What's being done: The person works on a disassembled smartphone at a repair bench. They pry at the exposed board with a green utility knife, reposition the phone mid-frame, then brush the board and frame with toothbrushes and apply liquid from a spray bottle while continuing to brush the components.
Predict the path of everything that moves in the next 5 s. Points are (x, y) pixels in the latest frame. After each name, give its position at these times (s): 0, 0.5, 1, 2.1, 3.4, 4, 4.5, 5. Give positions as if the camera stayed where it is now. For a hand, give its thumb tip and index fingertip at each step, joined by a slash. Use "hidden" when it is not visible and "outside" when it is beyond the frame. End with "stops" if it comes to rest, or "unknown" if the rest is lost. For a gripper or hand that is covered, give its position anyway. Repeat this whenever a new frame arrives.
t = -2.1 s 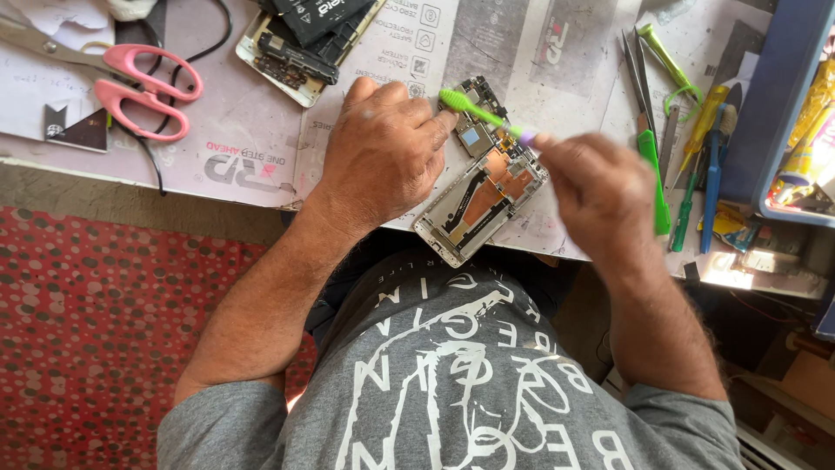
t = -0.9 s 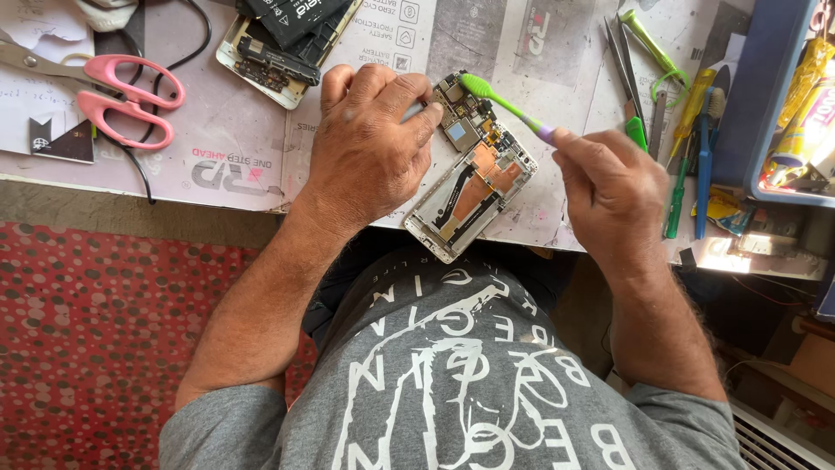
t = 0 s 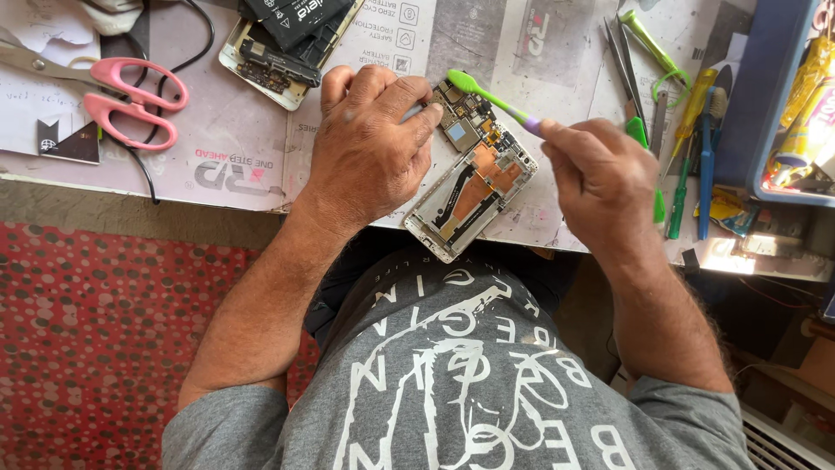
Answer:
green and purple toothbrush: (511, 111) (520, 128) (530, 126) (530, 146) (527, 129) (523, 112) (527, 106) (511, 105)
right hand: (545, 133)/(548, 125) (555, 158)/(560, 151) (560, 160)/(558, 157) (565, 174)/(568, 169) (555, 154)/(557, 140) (556, 140)/(556, 131) (554, 135)/(554, 128) (547, 132)/(548, 122)

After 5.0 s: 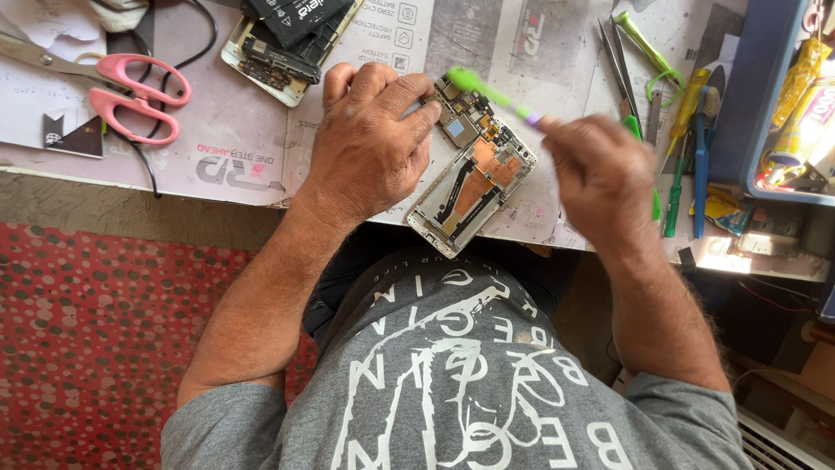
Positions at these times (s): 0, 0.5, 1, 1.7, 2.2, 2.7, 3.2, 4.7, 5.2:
green and purple toothbrush: (509, 106) (498, 114) (490, 121) (499, 138) (504, 145) (527, 161) (545, 149) (514, 108) (544, 159)
left hand: (428, 132)/(437, 110) (427, 130)/(438, 108) (429, 134)/(437, 108) (420, 120)/(421, 89) (409, 115)/(416, 80) (427, 141)/(444, 105) (422, 141)/(441, 106) (427, 140)/(441, 102) (435, 160)/(449, 133)
right hand: (544, 132)/(545, 122) (538, 133)/(538, 130) (534, 140)/(532, 132) (531, 163)/(533, 149) (534, 170)/(534, 157) (563, 189)/(567, 177) (578, 175)/(579, 169) (543, 143)/(545, 131) (576, 188)/(583, 183)

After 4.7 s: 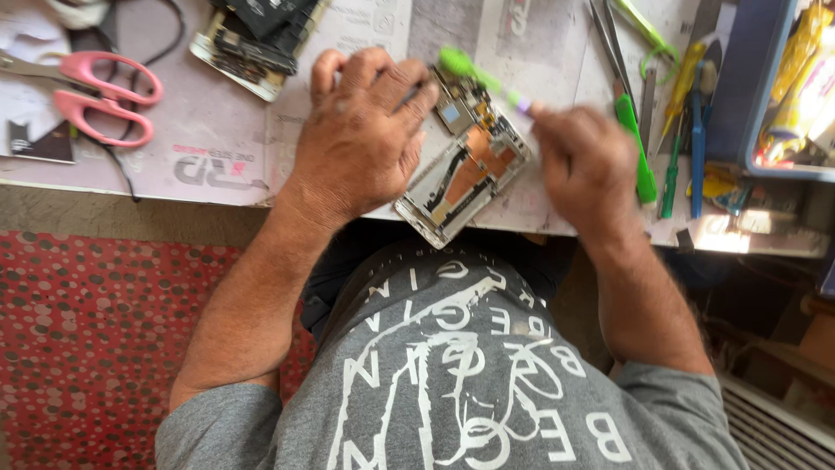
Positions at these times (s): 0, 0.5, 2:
green and purple toothbrush: (504, 91) (537, 143) (539, 143)
left hand: (416, 129)/(428, 88) (424, 149)/(437, 120) (440, 168)/(440, 158)
right hand: (535, 126)/(536, 114) (570, 172)/(577, 167) (568, 172)/(572, 159)

